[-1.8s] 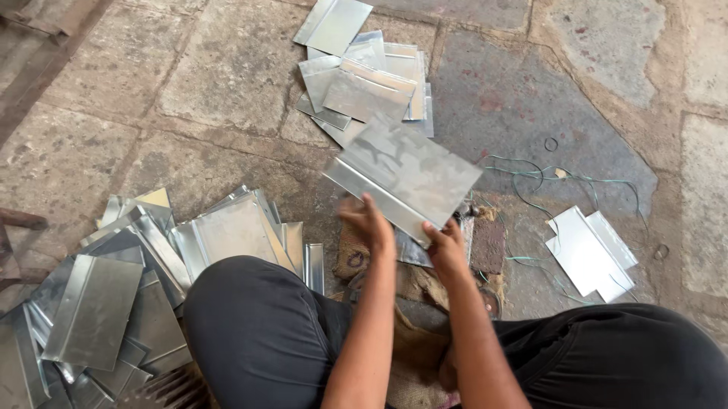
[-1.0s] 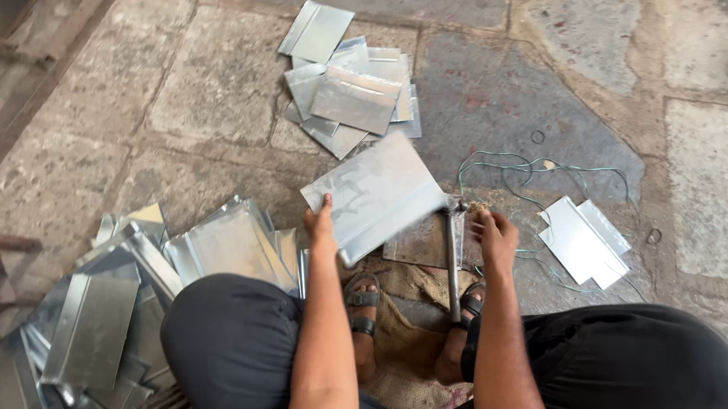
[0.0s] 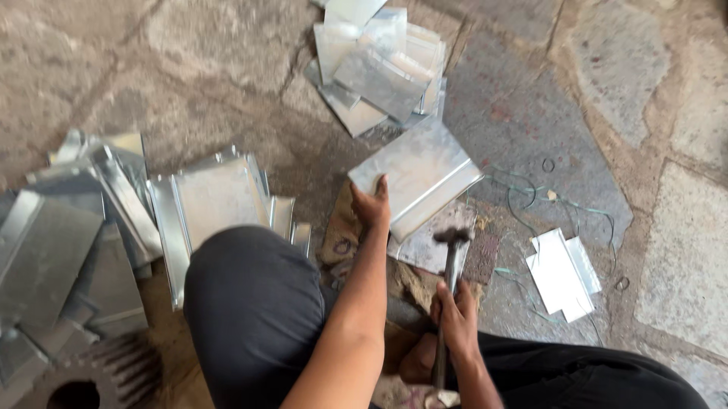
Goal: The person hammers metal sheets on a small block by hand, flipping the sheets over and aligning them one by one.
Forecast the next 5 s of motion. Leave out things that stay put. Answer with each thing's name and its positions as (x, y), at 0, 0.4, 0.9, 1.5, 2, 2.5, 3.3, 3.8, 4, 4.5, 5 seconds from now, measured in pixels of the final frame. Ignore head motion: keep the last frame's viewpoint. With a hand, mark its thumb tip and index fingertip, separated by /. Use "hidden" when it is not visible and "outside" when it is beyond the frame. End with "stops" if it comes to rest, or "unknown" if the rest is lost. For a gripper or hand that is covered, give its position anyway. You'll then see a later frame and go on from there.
ball-peen hammer: (449, 278) (445, 271) (407, 263) (467, 284) (599, 355) (587, 244) (657, 369) (472, 236) (663, 329) (505, 233) (491, 256)
right hand: (442, 284)/(438, 280) (453, 284)/(439, 296) (426, 284)/(433, 284) (465, 289)/(453, 285) (616, 375)/(572, 312) (574, 311)/(543, 316) (661, 393)/(613, 333) (485, 291)/(470, 308) (642, 353)/(592, 325) (506, 283)/(492, 303) (474, 281)/(469, 291)

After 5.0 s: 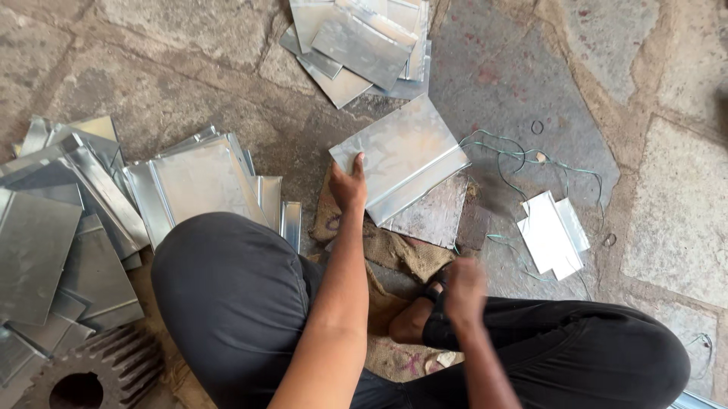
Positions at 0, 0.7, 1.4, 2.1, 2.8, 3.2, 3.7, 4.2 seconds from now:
galvanized metal sheet with folded edge: (399, 158) (401, 160) (408, 142) (408, 139) (411, 141) (410, 144) stops
ball-peen hammer: (478, 231) (429, 228) (426, 249) (429, 242) (443, 243) (672, 299) (484, 219) (492, 221)
right hand: (461, 254)/(455, 263) (427, 251)/(420, 268) (429, 285)/(429, 296) (430, 273)/(429, 286) (448, 260)/(444, 286) (649, 303)/(591, 290) (470, 260)/(460, 282) (472, 252)/(464, 254)

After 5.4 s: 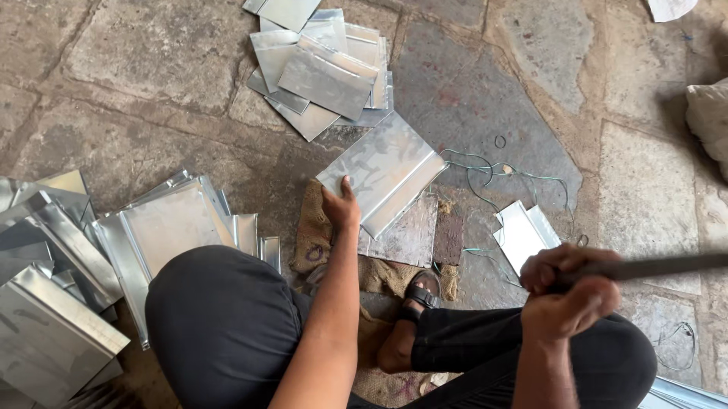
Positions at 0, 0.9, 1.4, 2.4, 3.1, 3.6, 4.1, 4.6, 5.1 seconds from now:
galvanized metal sheet with folded edge: (382, 173) (381, 167) (383, 170) (378, 171) (376, 176) (374, 176) (368, 177) (355, 188) (338, 197)
ball-peen hammer: (677, 266) (457, 270) (532, 300) (434, 242) (443, 237) (426, 243) (418, 253) (436, 255) (430, 248)
left hand: (347, 178)/(335, 187) (343, 177)/(328, 185) (345, 172)/(335, 183) (343, 174)/(330, 180) (341, 177)/(328, 181) (339, 181)/(326, 186) (334, 185)/(322, 188) (320, 201)/(305, 207) (312, 218)/(285, 222)
right hand: (591, 287)/(555, 276) (434, 298)/(430, 295) (491, 330)/(463, 317) (435, 272)/(426, 291) (441, 268)/(438, 283) (433, 272)/(436, 281) (424, 283)/(426, 290) (438, 269)/(427, 283) (429, 261)/(419, 274)

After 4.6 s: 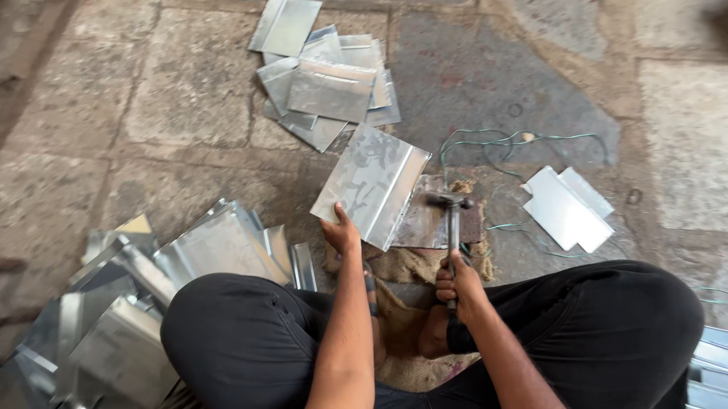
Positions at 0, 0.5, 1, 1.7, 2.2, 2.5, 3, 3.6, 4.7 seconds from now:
galvanized metal sheet with folded edge: (371, 185) (358, 196) (380, 191) (367, 191) (369, 183) (373, 191) stops
ball-peen hammer: (453, 236) (447, 230) (452, 228) (460, 206) (635, 286) (458, 208) (475, 222) (643, 281) (469, 192)
left hand: (338, 204)/(329, 211) (336, 221)/(314, 228) (360, 196)/(310, 189) (354, 181)/(322, 180) (360, 171)/(330, 159) (362, 169)/(332, 157) (365, 173)/(337, 160) (363, 172)/(339, 170) (360, 172)/(341, 171)
right hand: (456, 250)/(447, 265) (449, 244)/(440, 258) (451, 245)/(441, 259) (450, 255)/(449, 256) (511, 255)/(492, 260) (463, 246)/(463, 265) (454, 242)/(456, 238) (516, 260)/(506, 253) (476, 247)/(470, 260)

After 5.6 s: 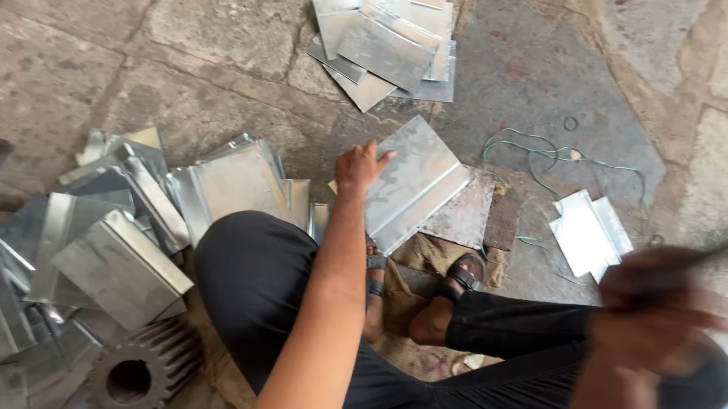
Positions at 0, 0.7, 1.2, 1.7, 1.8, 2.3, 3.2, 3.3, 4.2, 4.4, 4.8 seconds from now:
galvanized metal sheet with folded edge: (402, 184) (399, 184) (391, 183) (395, 184) (395, 186) (400, 181) (397, 177) (395, 176) (399, 175) (398, 176) (398, 170)
ball-peen hammer: (696, 257) (626, 182) (490, 220) outside outside (680, 190) (657, 255) (504, 225) (602, 188) (708, 252) (524, 193)
left hand: (393, 153)/(371, 150) (392, 152)/(370, 155) (384, 149)/(362, 149) (388, 153)/(367, 154) (388, 153)/(367, 155) (395, 156)/(371, 154) (408, 172)/(375, 134) (410, 173)/(375, 132) (408, 169)/(376, 130) stops
right hand: (687, 302)/(616, 278) (615, 252)/(584, 254) (495, 246)/(493, 253) outside/(686, 303) (696, 331)/(654, 294) (609, 271)/(581, 270) (557, 277)/(539, 273) (492, 260)/(482, 263) (577, 253)/(559, 274) (638, 275)/(603, 265) (523, 261)/(509, 271)

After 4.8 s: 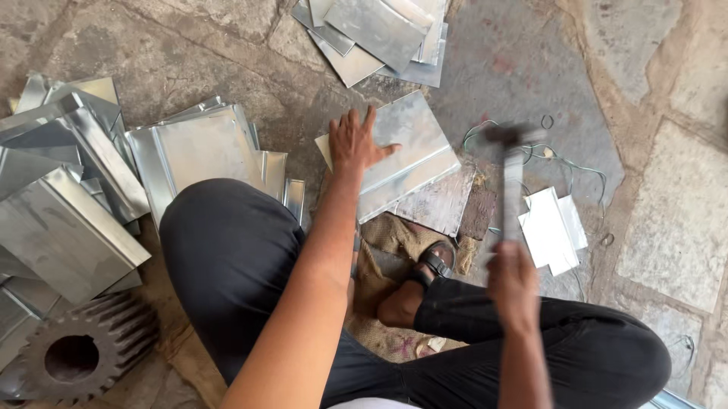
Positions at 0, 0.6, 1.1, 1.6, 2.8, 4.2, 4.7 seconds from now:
ball-peen hammer: (512, 187) (497, 202) (450, 220) (559, 210) (497, 200) (699, 291) (600, 175)
right hand: (505, 254)/(490, 263) (478, 265)/(478, 273) (454, 259)/(454, 273) (515, 246)/(496, 248) (484, 235)/(470, 251) (622, 301)/(595, 286) (560, 249)/(544, 274)

